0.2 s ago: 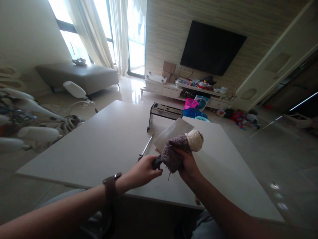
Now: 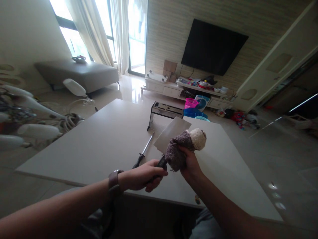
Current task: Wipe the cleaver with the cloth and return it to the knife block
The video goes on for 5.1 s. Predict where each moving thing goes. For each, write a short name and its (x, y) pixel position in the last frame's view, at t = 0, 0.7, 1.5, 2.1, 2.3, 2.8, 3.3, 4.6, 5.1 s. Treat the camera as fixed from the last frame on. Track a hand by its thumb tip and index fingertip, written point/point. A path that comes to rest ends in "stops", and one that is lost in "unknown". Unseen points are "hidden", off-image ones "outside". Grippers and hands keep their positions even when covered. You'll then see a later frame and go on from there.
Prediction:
purple-brown and cream cloth: (183, 147) (178, 148) (188, 143) (179, 146) (183, 143) (178, 147) (178, 147) (178, 147) (198, 135)
left hand: (168, 173)/(163, 169) (166, 179)/(161, 172) (165, 175)/(160, 170) (164, 176)/(161, 172) (162, 170)/(157, 168) (165, 179)/(162, 172) stops
right hand: (176, 145)/(177, 140) (171, 149)/(172, 143) (179, 142)/(180, 139) (168, 153)/(174, 142) (172, 149)/(178, 139) (168, 150)/(173, 143) (168, 150)/(172, 144) (166, 153)/(173, 143) (186, 139)/(190, 133)

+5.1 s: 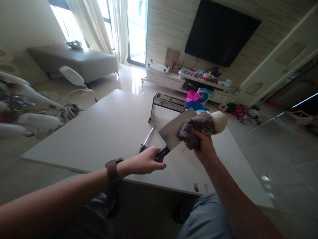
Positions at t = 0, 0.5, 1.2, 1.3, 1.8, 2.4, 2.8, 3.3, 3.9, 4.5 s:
steel cleaver with black handle: (173, 134) (175, 137) (165, 144) (164, 145) (168, 140) (165, 149) (171, 143) (167, 130) (173, 137) (169, 130)
purple-brown and cream cloth: (201, 127) (202, 128) (193, 137) (192, 137) (200, 130) (193, 137) (206, 128) (181, 136) (196, 130) (176, 139)
left hand: (168, 167)/(161, 162) (169, 171)/(161, 165) (153, 167)/(143, 161) (153, 167)/(143, 162) (157, 165)/(147, 160) (151, 169)/(142, 165) (156, 165)/(147, 163) (164, 162)/(159, 161) (166, 165)/(163, 161) (167, 165)/(163, 161)
right hand: (188, 131)/(192, 125) (192, 128)/(195, 124) (187, 143)/(186, 135) (186, 143)/(185, 134) (194, 132)/(193, 127) (187, 145)/(186, 133) (197, 129)/(198, 126) (175, 138)/(177, 134) (188, 130)/(189, 126) (165, 145)/(170, 139)

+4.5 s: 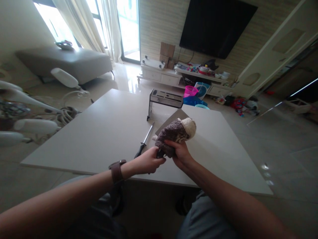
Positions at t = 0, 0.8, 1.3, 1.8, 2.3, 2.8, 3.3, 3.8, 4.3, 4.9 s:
steel cleaver with black handle: (167, 126) (166, 131) (172, 135) (166, 135) (171, 135) (170, 133) (164, 126) (172, 136) (170, 134) (162, 118)
purple-brown and cream cloth: (175, 135) (181, 134) (198, 125) (184, 131) (195, 126) (206, 124) (175, 135) (198, 125) (200, 124) (197, 124)
left hand: (167, 161)/(163, 157) (165, 164)/(160, 161) (168, 164)/(162, 160) (164, 163)/(160, 160) (166, 163)/(161, 159) (164, 161)/(159, 157) (163, 159)/(162, 155) (167, 165)/(162, 162) (158, 154)/(159, 153) (160, 146)/(150, 144)
right hand: (164, 141)/(169, 135) (174, 135)/(174, 133) (189, 124)/(189, 123) (177, 132)/(177, 130) (186, 127)/(186, 125) (198, 122)/(197, 120) (169, 137)/(169, 133) (189, 126)/(189, 123) (190, 125)/(193, 122) (199, 121)/(196, 118)

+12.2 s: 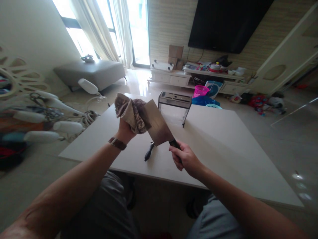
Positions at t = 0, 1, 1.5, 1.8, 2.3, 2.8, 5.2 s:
steel cleaver with black handle: (160, 127) (159, 126) (169, 115) (167, 122) (170, 116) (161, 126) (157, 136)
purple-brown and cream cloth: (132, 114) (153, 125) (164, 130) (153, 124) (162, 131) (139, 115) hidden
right hand: (168, 147)/(172, 149) (168, 145)/(171, 148) (172, 140)/(177, 143) (170, 140)/(175, 143) (172, 138)/(177, 142) (174, 138)/(170, 145) (169, 159)/(171, 158)

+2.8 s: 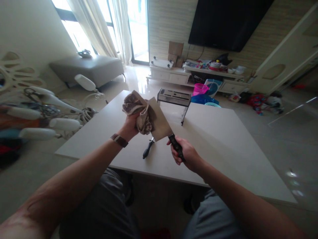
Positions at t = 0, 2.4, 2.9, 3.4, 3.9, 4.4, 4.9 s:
steel cleaver with black handle: (160, 124) (156, 134) (162, 128) (164, 126) (167, 121) (161, 122) (167, 119)
purple-brown and cream cloth: (138, 112) hidden (144, 119) (145, 119) (156, 128) (145, 119) (156, 124)
right hand: (173, 136)/(169, 144) (167, 157)/(169, 156) (164, 152)/(166, 151) (163, 151)/(165, 150) (166, 148)/(166, 145) (166, 148)/(170, 152) (168, 145)/(170, 150)

